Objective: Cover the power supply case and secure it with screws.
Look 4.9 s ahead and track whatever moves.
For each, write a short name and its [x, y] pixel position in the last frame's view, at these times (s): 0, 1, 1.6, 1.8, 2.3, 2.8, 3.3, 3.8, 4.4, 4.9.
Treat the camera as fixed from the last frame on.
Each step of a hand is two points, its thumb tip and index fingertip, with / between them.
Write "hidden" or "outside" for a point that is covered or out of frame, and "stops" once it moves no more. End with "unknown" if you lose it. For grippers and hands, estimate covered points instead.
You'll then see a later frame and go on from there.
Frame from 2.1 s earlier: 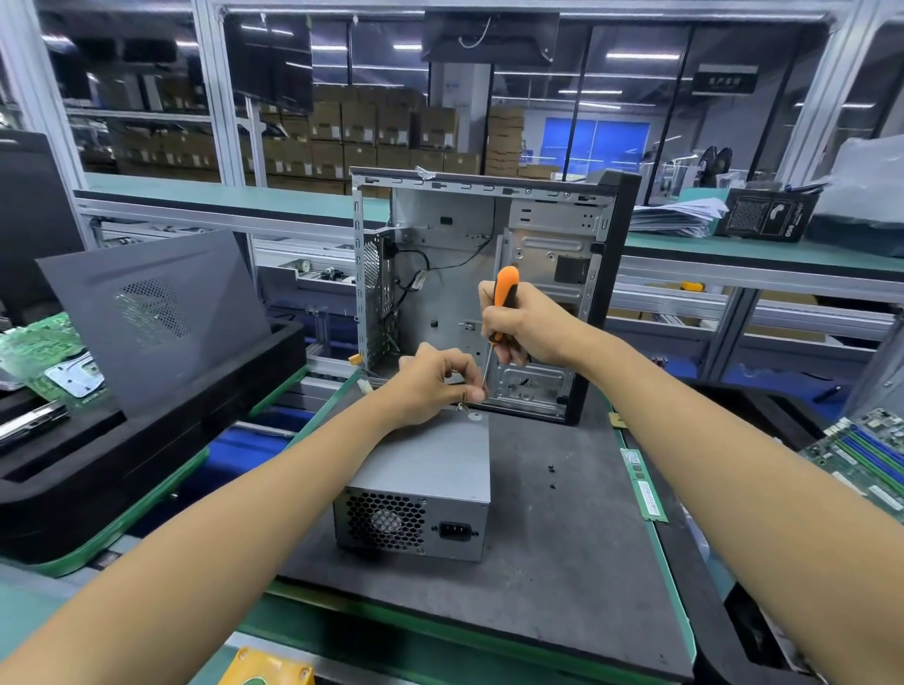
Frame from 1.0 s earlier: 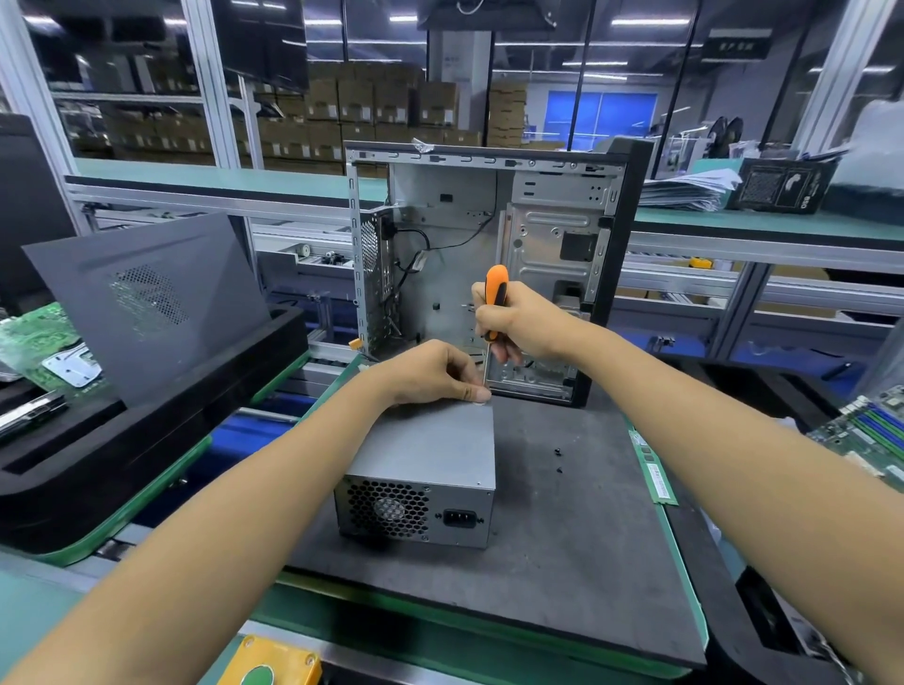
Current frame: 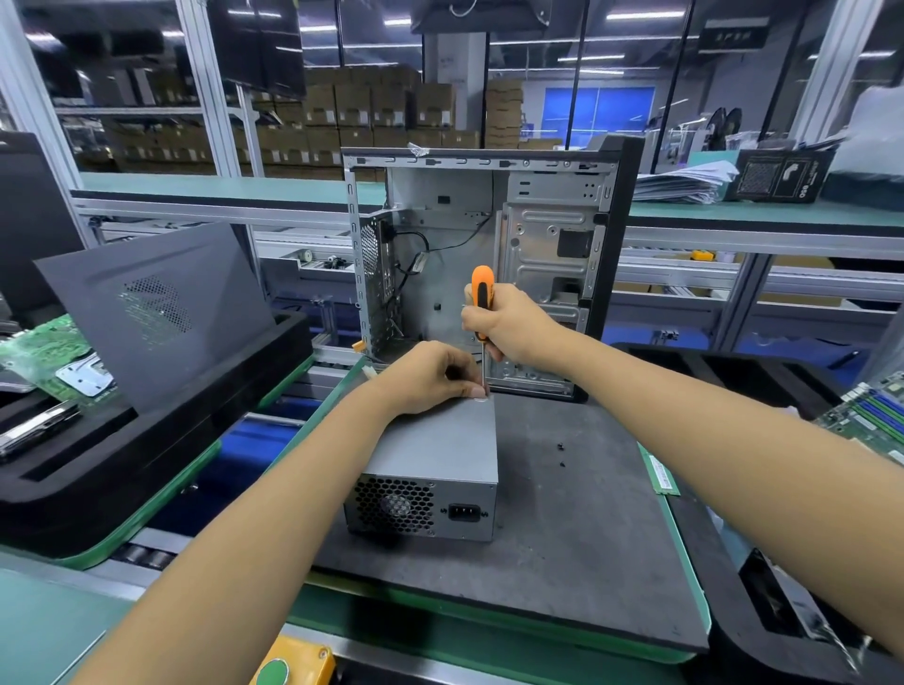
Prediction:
left hand: [484, 393]/[478, 391] [487, 384]/[488, 381] [493, 385]/[494, 373] [494, 379]/[488, 383] [495, 378]/[488, 380] [495, 380]/[490, 378] [496, 370]/[493, 365] [492, 369]/[497, 352] [488, 360]/[471, 357] [494, 378]/[473, 367]
right hand: [467, 319]/[482, 320] [488, 295]/[484, 297] [474, 295]/[484, 300] [470, 298]/[476, 293] [466, 291]/[488, 289] [475, 291]/[504, 294] [470, 300]/[489, 288] [488, 299]/[499, 293] [493, 294]/[484, 287] [481, 304]/[478, 292]

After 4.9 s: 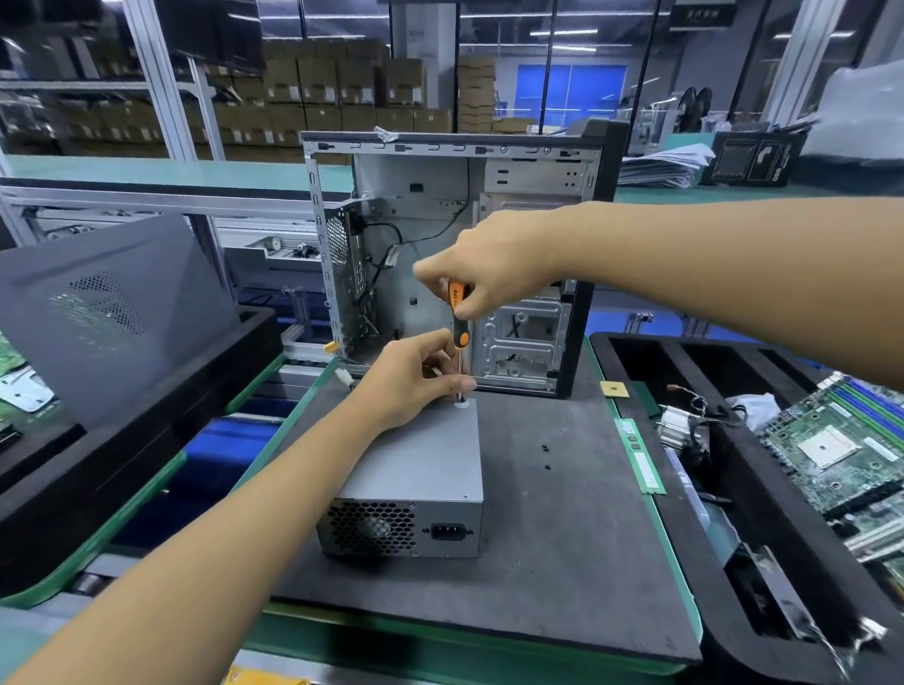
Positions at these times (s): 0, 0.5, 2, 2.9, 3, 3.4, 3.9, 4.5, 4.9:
left hand: [475, 383]/[453, 371] [468, 380]/[458, 369] [460, 397]/[456, 365] [459, 393]/[459, 366] [457, 395]/[456, 362] [466, 396]/[451, 353] [467, 399]/[444, 354] [464, 399]/[435, 353] [466, 401]/[437, 358]
right hand: [460, 305]/[456, 293] [466, 301]/[458, 289] [482, 292]/[477, 279] [480, 298]/[471, 285] [478, 300]/[471, 286] [483, 295]/[476, 283] [482, 297]/[475, 285] [483, 298]/[471, 290] [488, 296]/[470, 292]

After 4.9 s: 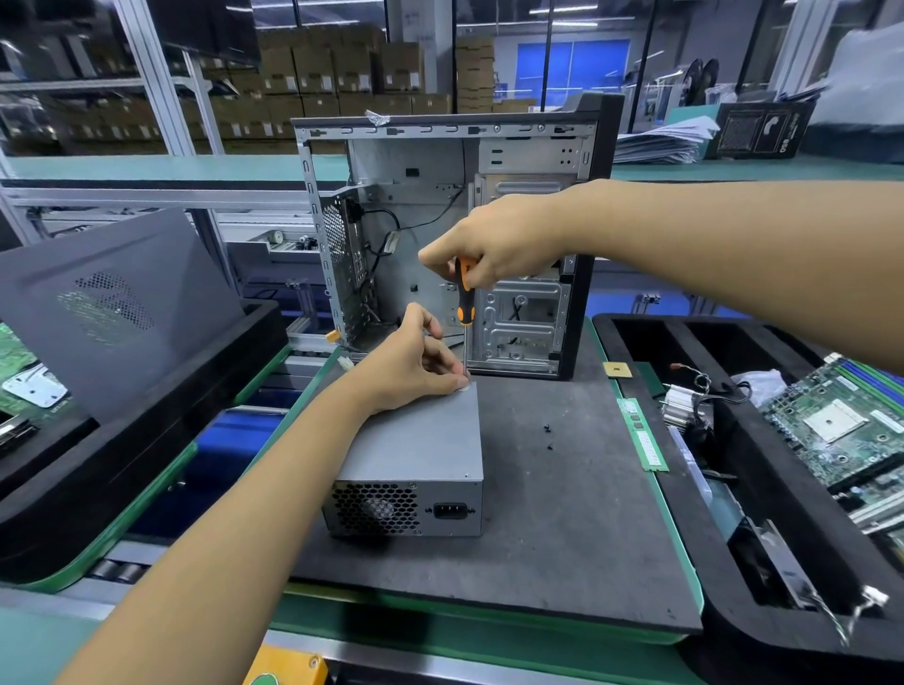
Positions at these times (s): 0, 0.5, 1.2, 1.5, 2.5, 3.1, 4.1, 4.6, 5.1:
orange and black screwdriver: [465, 306] [468, 309] [453, 318] [453, 312] [491, 273] [488, 267] [384, 269] [357, 304] [358, 307]
small black screw: hidden hidden hidden hidden [446, 336] [430, 320] [369, 341] [367, 373] [369, 378]
left hand: [466, 384]/[436, 342] [467, 384]/[436, 343] [463, 377]/[458, 376] [464, 377]/[460, 374] [440, 339]/[441, 308] [424, 327]/[416, 292] [360, 351]/[351, 309] [366, 386]/[349, 347] [367, 388]/[355, 346]
right hand: [484, 277]/[465, 274] [468, 284]/[475, 277] [436, 295]/[456, 279] [437, 286]/[454, 284] [497, 246]/[508, 244] [497, 244]/[509, 243] [381, 245]/[394, 239] [350, 282]/[355, 274] [351, 285]/[356, 276]

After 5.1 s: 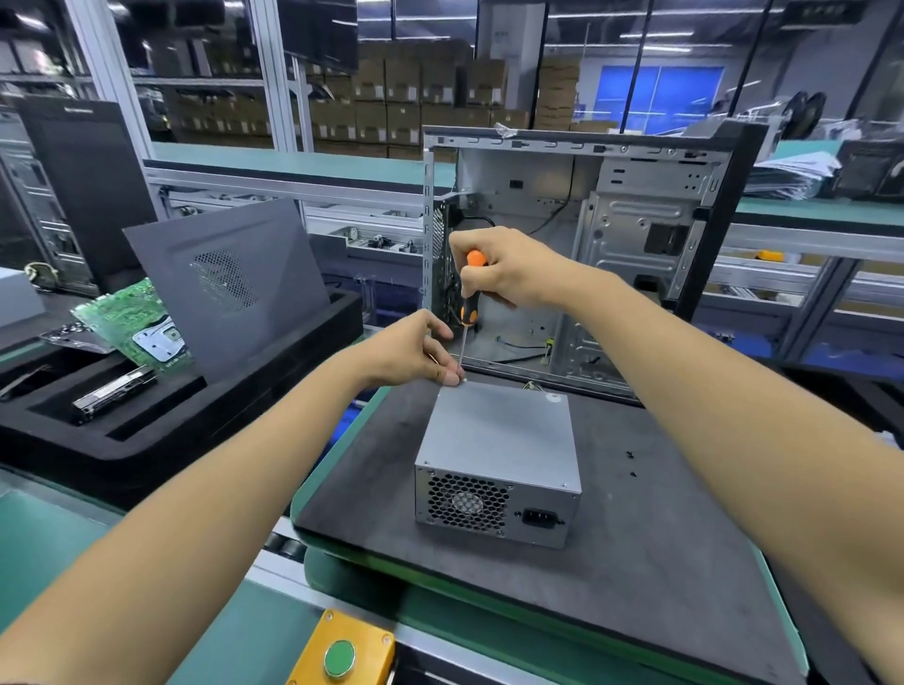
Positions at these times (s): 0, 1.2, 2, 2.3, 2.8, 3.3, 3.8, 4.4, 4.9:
left hand: [459, 386]/[450, 343] [453, 376]/[449, 374] [456, 366]/[459, 366] [461, 362]/[458, 366] [468, 359]/[466, 361] [472, 361]/[463, 357] [474, 357]/[471, 345] [470, 354]/[471, 336] [454, 354]/[471, 345]
right hand: [465, 284]/[473, 277] [448, 288]/[449, 285] [468, 281]/[448, 270] [451, 290]/[453, 277] [446, 285]/[460, 274] [451, 284]/[469, 286] [452, 285]/[472, 281] [460, 282]/[468, 280] [463, 274]/[450, 275]

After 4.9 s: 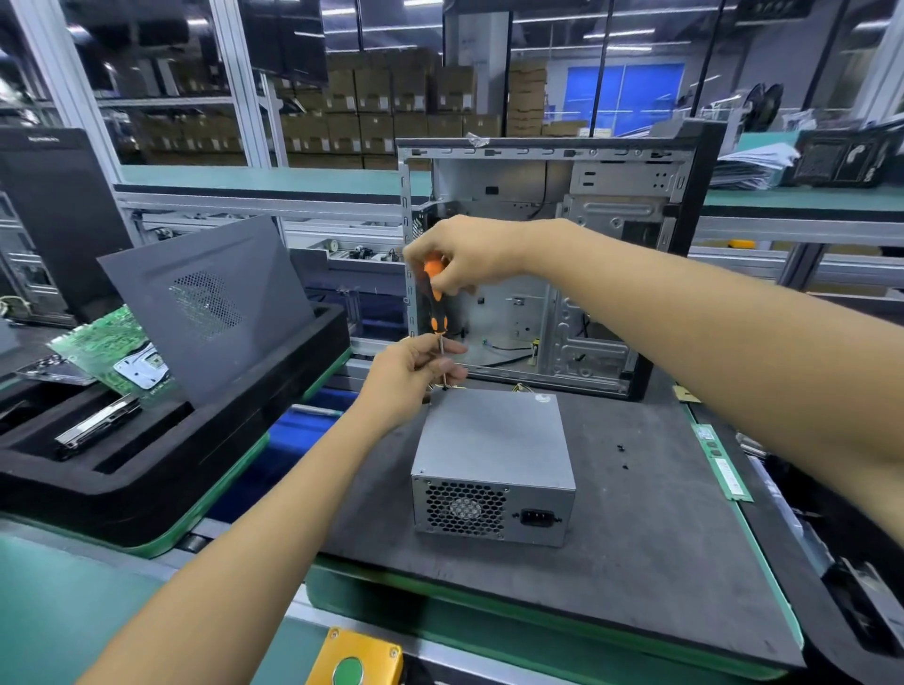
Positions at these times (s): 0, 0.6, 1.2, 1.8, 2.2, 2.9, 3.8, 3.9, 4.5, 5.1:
orange and black screwdriver: [438, 314] [435, 315] [438, 315] [440, 311] [439, 309] [434, 315] [644, 340] [666, 367] [669, 378] [696, 367]
left hand: [442, 362]/[459, 352] [443, 361]/[457, 355] [442, 361]/[454, 354] [444, 326]/[460, 325] [463, 310]/[444, 307] [448, 324]/[434, 316] [598, 431]/[596, 415] [605, 444]/[615, 429] [620, 447]/[623, 435] [632, 444]/[631, 425]
right hand: [446, 283]/[433, 285] [438, 286]/[427, 288] [452, 286]/[436, 278] [452, 282]/[432, 276] [425, 284]/[439, 279] [426, 299]/[441, 287] [637, 305]/[658, 321] [666, 336]/[688, 354] [670, 348]/[690, 366] [692, 346]/[714, 367]

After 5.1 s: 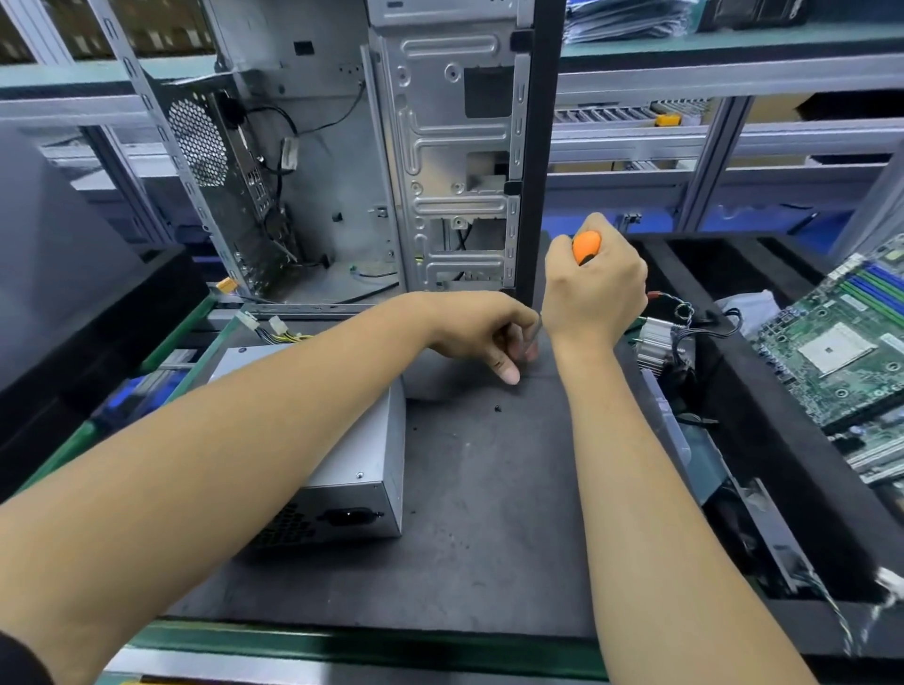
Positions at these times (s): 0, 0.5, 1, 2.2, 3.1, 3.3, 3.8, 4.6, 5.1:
orange and black screwdriver: [569, 275] [576, 284] [583, 284] [497, 223] [119, 271] [96, 301] [73, 344] [57, 355] [48, 352]
small black screw: hidden [513, 348] [512, 344] [419, 307] [170, 399] [175, 429] [150, 480] [147, 488] [158, 482]
left hand: [510, 378]/[511, 354] [504, 359]/[502, 349] [505, 347]/[505, 338] [404, 316]/[399, 315] [185, 413]/[172, 414] [195, 441]/[171, 447] [157, 491]/[163, 483] [150, 486]/[149, 487] [166, 473]/[153, 478]
right hand: [565, 247]/[588, 272] [591, 244]/[607, 270] [611, 245]/[619, 272] [523, 142]/[545, 177] [62, 178]/[99, 195] outside/[66, 248] outside/[13, 296] outside outside

